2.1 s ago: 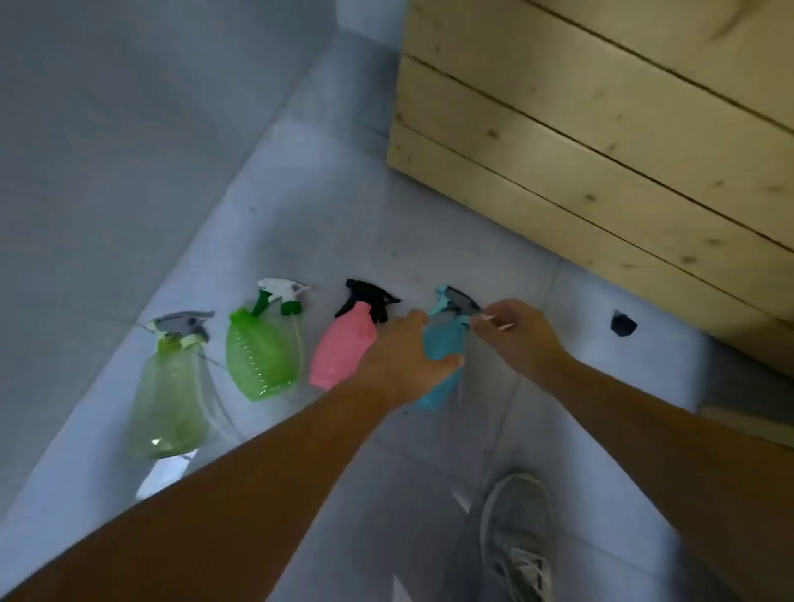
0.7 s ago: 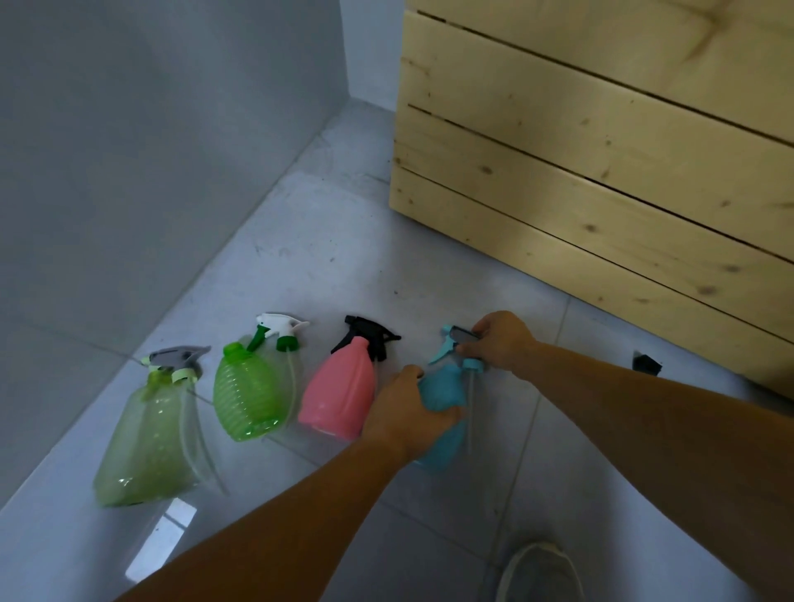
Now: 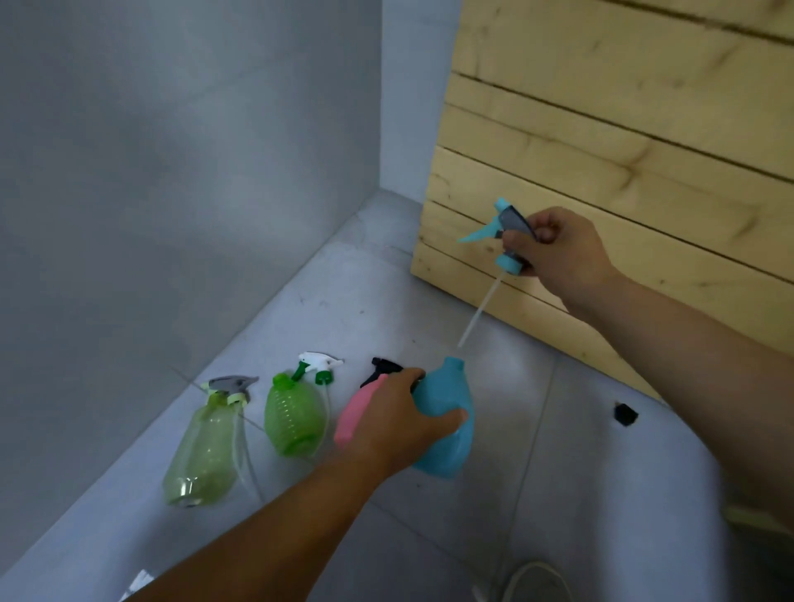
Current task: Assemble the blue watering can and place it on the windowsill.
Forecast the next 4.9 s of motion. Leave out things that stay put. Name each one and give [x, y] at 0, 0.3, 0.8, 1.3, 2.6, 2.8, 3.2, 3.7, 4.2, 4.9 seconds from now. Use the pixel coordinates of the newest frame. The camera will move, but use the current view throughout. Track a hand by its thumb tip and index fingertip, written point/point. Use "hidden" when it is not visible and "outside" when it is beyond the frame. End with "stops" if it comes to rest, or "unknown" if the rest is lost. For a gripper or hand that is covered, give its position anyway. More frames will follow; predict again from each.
blue spray bottle body: [444, 416] [423, 402] [266, 428] outside [40, 550] [98, 508] [30, 564] [65, 537] [114, 525] [52, 509]
blue and grey spray head: [509, 231] [503, 165] [327, 24] outside [130, 65] [104, 52] [38, 62] outside outside outside
left hand: [464, 413]/[436, 384] [451, 404]/[411, 345] [309, 442]/[272, 271] unknown
right hand: [504, 235]/[516, 234] [494, 174]/[508, 178] [301, 42]/[350, 68] unknown

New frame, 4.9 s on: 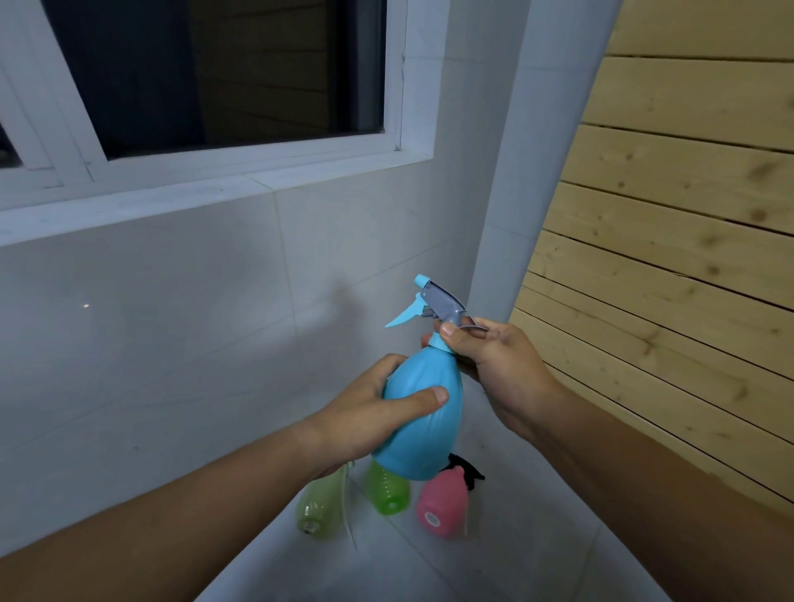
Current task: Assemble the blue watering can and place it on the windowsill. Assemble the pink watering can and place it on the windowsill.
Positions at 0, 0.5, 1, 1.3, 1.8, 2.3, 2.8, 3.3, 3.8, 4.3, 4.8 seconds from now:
blue spray bottle body: [421, 412] [400, 361] [382, 156] [370, 112] [362, 122] stops
blue and grey spray head: [437, 303] [392, 259] [383, 55] [361, 23] [354, 46] [348, 53] stops
left hand: [447, 387]/[433, 371] [399, 324]/[406, 328] [368, 140]/[360, 144] [354, 110]/[349, 102] [346, 122]/[340, 110] [344, 136]/[336, 118] [339, 126]/[321, 106] [431, 275]/[419, 262] [451, 434]/[433, 424] [461, 494]/[439, 476] [458, 494]/[436, 480]
right hand: [441, 325]/[431, 325] [421, 347]/[415, 327] [372, 157]/[403, 129] [370, 113]/[387, 94] [373, 125]/[379, 105] [364, 123]/[372, 111] [371, 126]/[390, 111] [447, 274]/[450, 267] [469, 418]/[474, 417] [468, 463]/[479, 467] [457, 471]/[471, 473]

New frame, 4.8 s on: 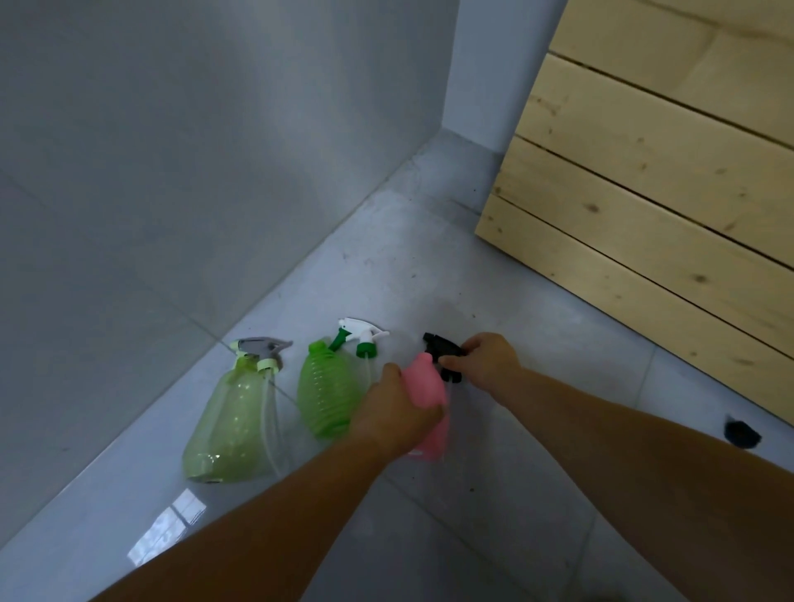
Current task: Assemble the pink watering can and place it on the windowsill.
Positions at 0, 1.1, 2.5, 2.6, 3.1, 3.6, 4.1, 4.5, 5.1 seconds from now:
left hand: [439, 406]/[406, 382] [391, 552]/[331, 280] unknown

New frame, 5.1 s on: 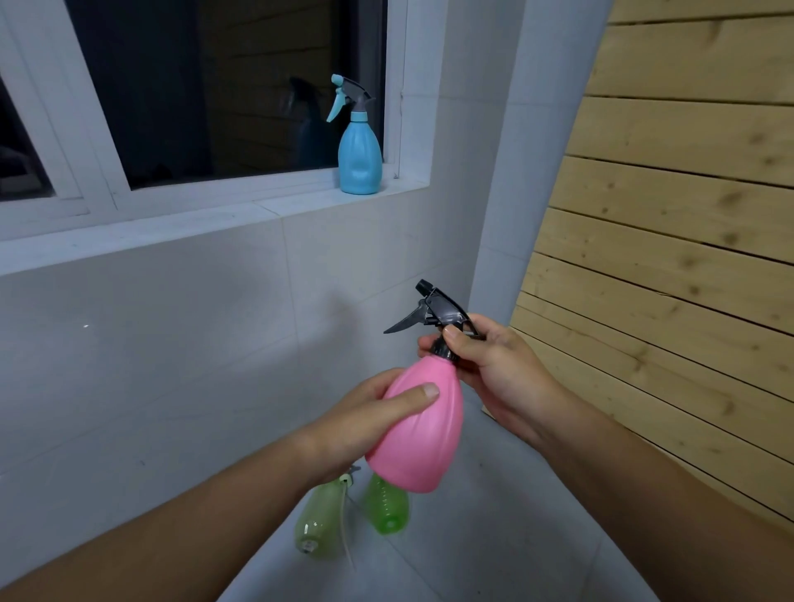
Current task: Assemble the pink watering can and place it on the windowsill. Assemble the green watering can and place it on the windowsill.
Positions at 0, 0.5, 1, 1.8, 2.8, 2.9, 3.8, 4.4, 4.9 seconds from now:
pink spray bottle body: [418, 423] [411, 398] [357, 246] [301, 172] stops
black spray head: [437, 310] [420, 288] [344, 133] [282, 87] stops
left hand: [437, 390]/[438, 378] [426, 357]/[418, 350] [346, 222]/[345, 214] [290, 156]/[277, 148] [282, 161]/[257, 155] [297, 182]/[283, 180] [394, 465]/[370, 460] [400, 486]/[369, 484] [406, 486]/[382, 482]
right hand: [444, 328]/[434, 327] [439, 309]/[436, 300] [357, 239]/[368, 194] [299, 166]/[314, 140] [324, 173]/[349, 155] [339, 194]/[360, 178] [420, 451]/[427, 454] [399, 465]/[414, 462] [404, 465]/[416, 464]

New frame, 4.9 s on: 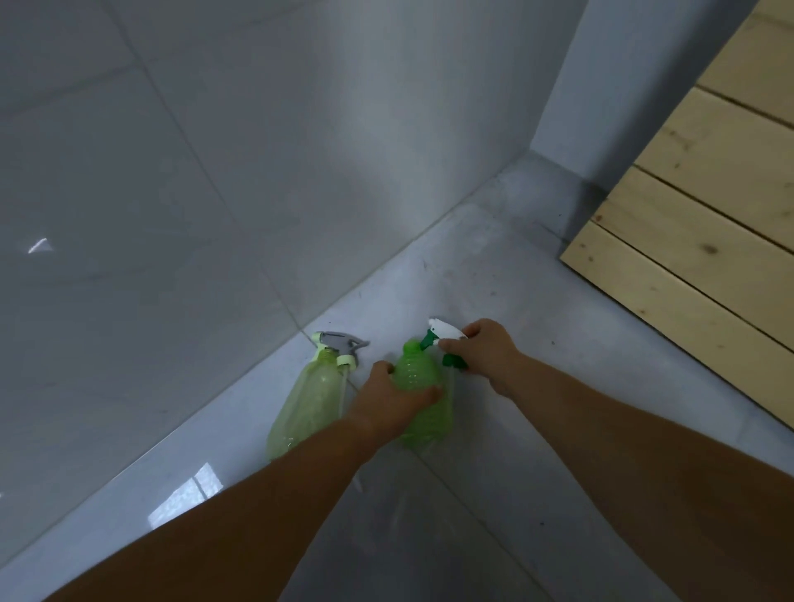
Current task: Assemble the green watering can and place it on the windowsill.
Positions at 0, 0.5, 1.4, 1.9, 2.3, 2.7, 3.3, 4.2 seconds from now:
green ribbed spray bottle body: [419, 393] [494, 362] hidden hidden hidden hidden hidden hidden
white and green spray head: [445, 335] [618, 189] hidden hidden hidden hidden hidden hidden
left hand: [441, 387]/[402, 370] [527, 395]/[469, 328] unknown
right hand: [438, 346]/[456, 345] [599, 206]/[616, 206] unknown

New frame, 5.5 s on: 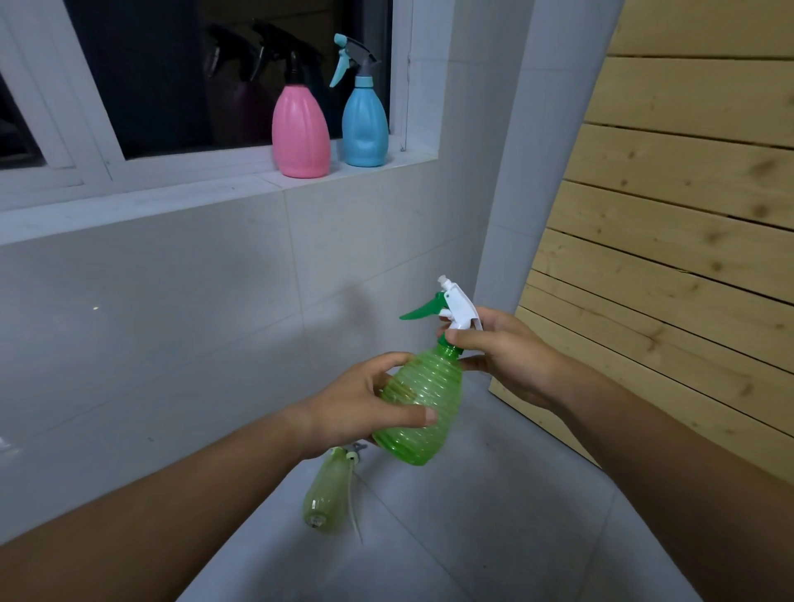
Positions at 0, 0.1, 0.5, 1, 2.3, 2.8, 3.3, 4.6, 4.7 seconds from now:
green ribbed spray bottle body: [419, 406] [419, 406] [422, 406] [423, 405] [387, 314] [264, 159] [242, 153] [231, 139] [231, 139]
white and green spray head: [455, 307] [455, 308] [458, 307] [459, 307] [375, 207] [225, 29] [197, 45] [210, 71] hidden
left hand: [437, 416]/[436, 368] [437, 415]/[436, 367] [440, 415]/[439, 367] [440, 414]/[439, 367] [377, 301]/[381, 273] [245, 138]/[230, 122] [222, 139]/[216, 125] [327, 361]/[314, 363] [332, 394]/[317, 396]
right hand: [441, 334]/[434, 326] [444, 338]/[436, 325] [441, 336]/[436, 325] [441, 328]/[439, 325] [411, 299]/[398, 284] [264, 135]/[270, 125] [237, 137]/[232, 120] [361, 343]/[365, 341] [366, 370]/[372, 367]

